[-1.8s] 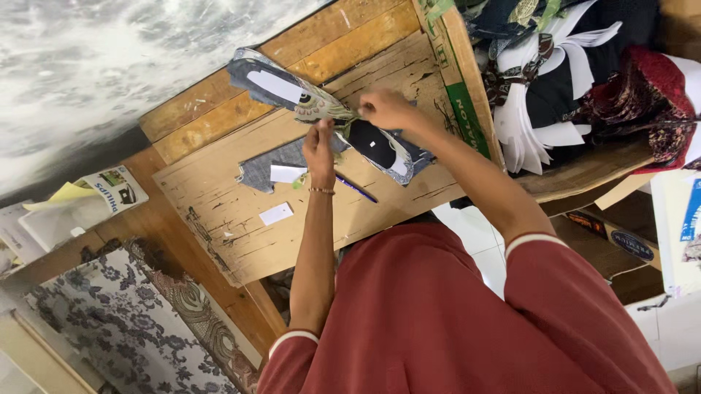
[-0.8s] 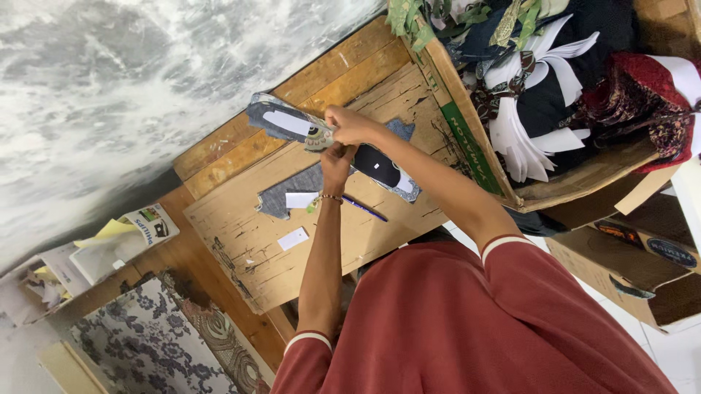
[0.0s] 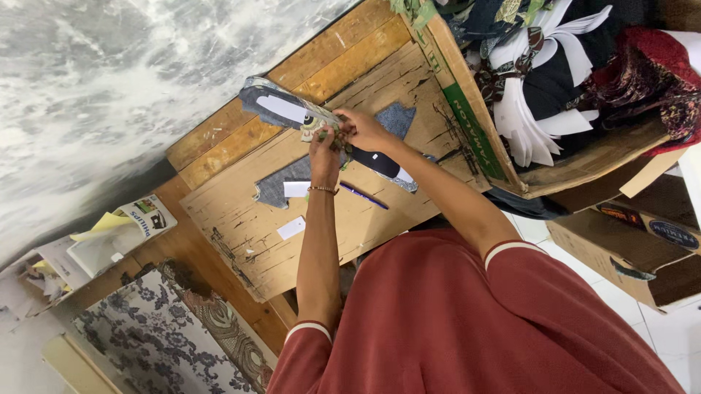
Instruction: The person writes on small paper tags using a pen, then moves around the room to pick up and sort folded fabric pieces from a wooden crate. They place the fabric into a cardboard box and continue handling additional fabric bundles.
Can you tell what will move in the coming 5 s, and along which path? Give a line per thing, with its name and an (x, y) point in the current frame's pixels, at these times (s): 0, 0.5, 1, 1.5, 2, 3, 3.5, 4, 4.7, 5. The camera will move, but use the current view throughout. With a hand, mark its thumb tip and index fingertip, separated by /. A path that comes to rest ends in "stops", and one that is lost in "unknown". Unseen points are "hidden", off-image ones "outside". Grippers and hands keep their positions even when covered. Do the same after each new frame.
long fabric bundle with green tie: (334, 129) (331, 128) (334, 129) (336, 131) (321, 128) (403, 173) (589, 166) (649, 139) outside outside
left hand: (329, 130)/(330, 128) (337, 139)/(333, 131) (339, 141)/(337, 130) (339, 147)/(339, 155) (315, 135)/(330, 134) (371, 161)/(355, 113) (505, 145)/(504, 133) (565, 143)/(553, 130) (691, 49)/(670, 37) outside
right hand: (344, 137)/(332, 114) (348, 137)/(331, 113) (349, 133)/(345, 129) (361, 125)/(356, 118) (334, 159)/(342, 148) (505, 260)/(487, 206) outside outside outside outside

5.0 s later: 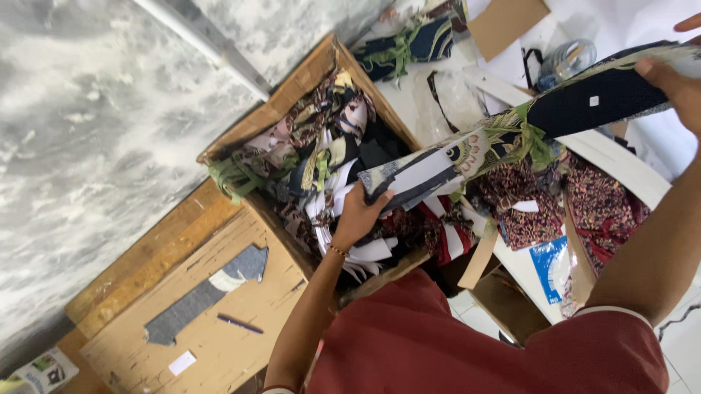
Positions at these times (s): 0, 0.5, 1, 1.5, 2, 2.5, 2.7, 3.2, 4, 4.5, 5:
long fabric bundle with green tie: (520, 131) (503, 27) (435, 12) stops
folded blue denim fabric bundle: (312, 170) (312, 170) (312, 170) (312, 170) (307, 174) (302, 184) (296, 200) (294, 239) (307, 279) (326, 235) (328, 229)
brown and navy patterned fabric bundle: (315, 112) (315, 112) (315, 112) (315, 112) (315, 112) (315, 112) (315, 112) (315, 112) (315, 112) (314, 113) (288, 86)
left hand: (389, 193)/(383, 182) (376, 103)/(366, 102) (345, 145)/(340, 135) (287, 234)/(281, 230) (289, 271)/(282, 265) (288, 275)/(281, 270) (310, 261)/(310, 249) (284, 240)/(284, 220) (281, 277)/(284, 266) (314, 236)/(312, 232) (316, 229)/(311, 226)
right hand: (647, 69)/(671, 48) outside (481, 12)/outside (337, 154)/(332, 136) (331, 176)/(306, 142) (322, 198)/(287, 161) (328, 219)/(279, 171) (327, 296)/(316, 241) (342, 169)/(345, 159) (335, 118)/(323, 103) (312, 99)/(313, 88)

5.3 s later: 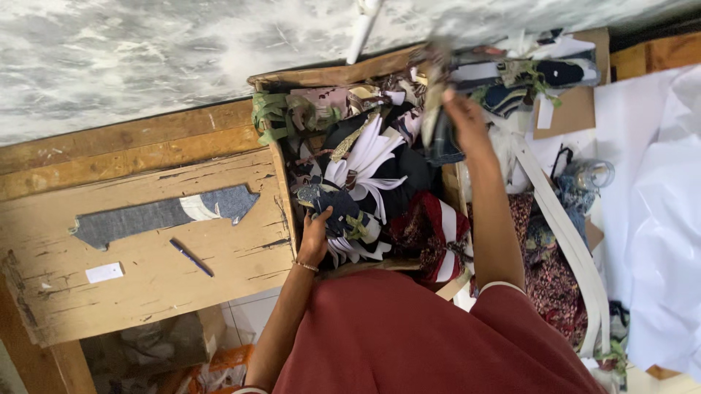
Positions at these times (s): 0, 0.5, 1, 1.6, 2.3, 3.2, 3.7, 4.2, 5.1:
folded blue denim fabric bundle: (337, 212) (340, 219) (342, 219) (349, 215) (349, 214) (348, 220) (337, 242) (351, 250) (339, 267)
brown and navy patterned fabric bundle: (440, 107) (435, 205) (441, 232) outside (697, 89) (512, 69) stops
left hand: (330, 208)/(326, 199) (331, 212)/(326, 202) (336, 213)/(330, 202) (344, 211)/(339, 201) (342, 208)/(339, 199) (335, 219)/(335, 203) (297, 221)/(314, 213) (295, 235)/(319, 216) (313, 281)/(326, 269)
right hand: (446, 95)/(443, 97) (437, 203)/(442, 180) (449, 234)/(444, 213) (683, 212)/outside (679, 96)/outside (362, 240)/(364, 207) (377, 268)/(361, 238) (399, 271)/(383, 234) (394, 260)/(387, 239)

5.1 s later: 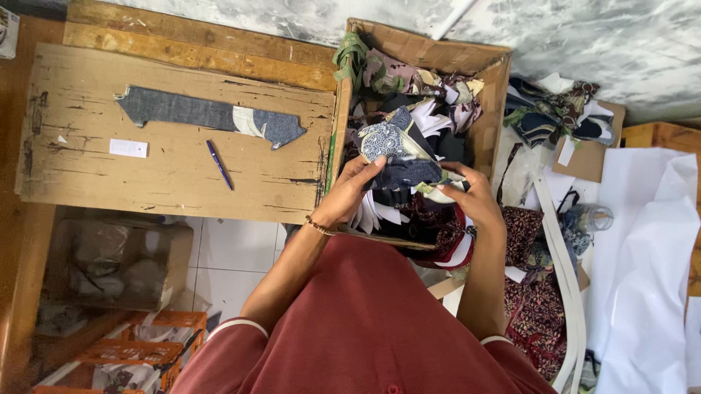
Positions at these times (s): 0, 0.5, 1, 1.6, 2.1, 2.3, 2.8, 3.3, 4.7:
folded blue denim fabric bundle: (405, 156) (408, 184) (413, 203) (412, 208) (406, 209) (401, 203) (399, 197) (382, 201) (414, 202)
left hand: (380, 160)/(392, 156) (410, 219)/(412, 198) (427, 246)/(431, 217) (423, 244)/(427, 221) (405, 230)/(411, 207) (413, 234)/(410, 207) (401, 232)/(406, 198) (381, 209)/(377, 199) (409, 231)/(409, 213)
right hand: (438, 188)/(437, 168) (439, 193)/(437, 170) (443, 200)/(445, 178) (437, 206)/(438, 184) (428, 200)/(428, 186) (427, 202)/(426, 186) (424, 199)/(422, 187) (424, 216)/(419, 202) (433, 234)/(432, 210)

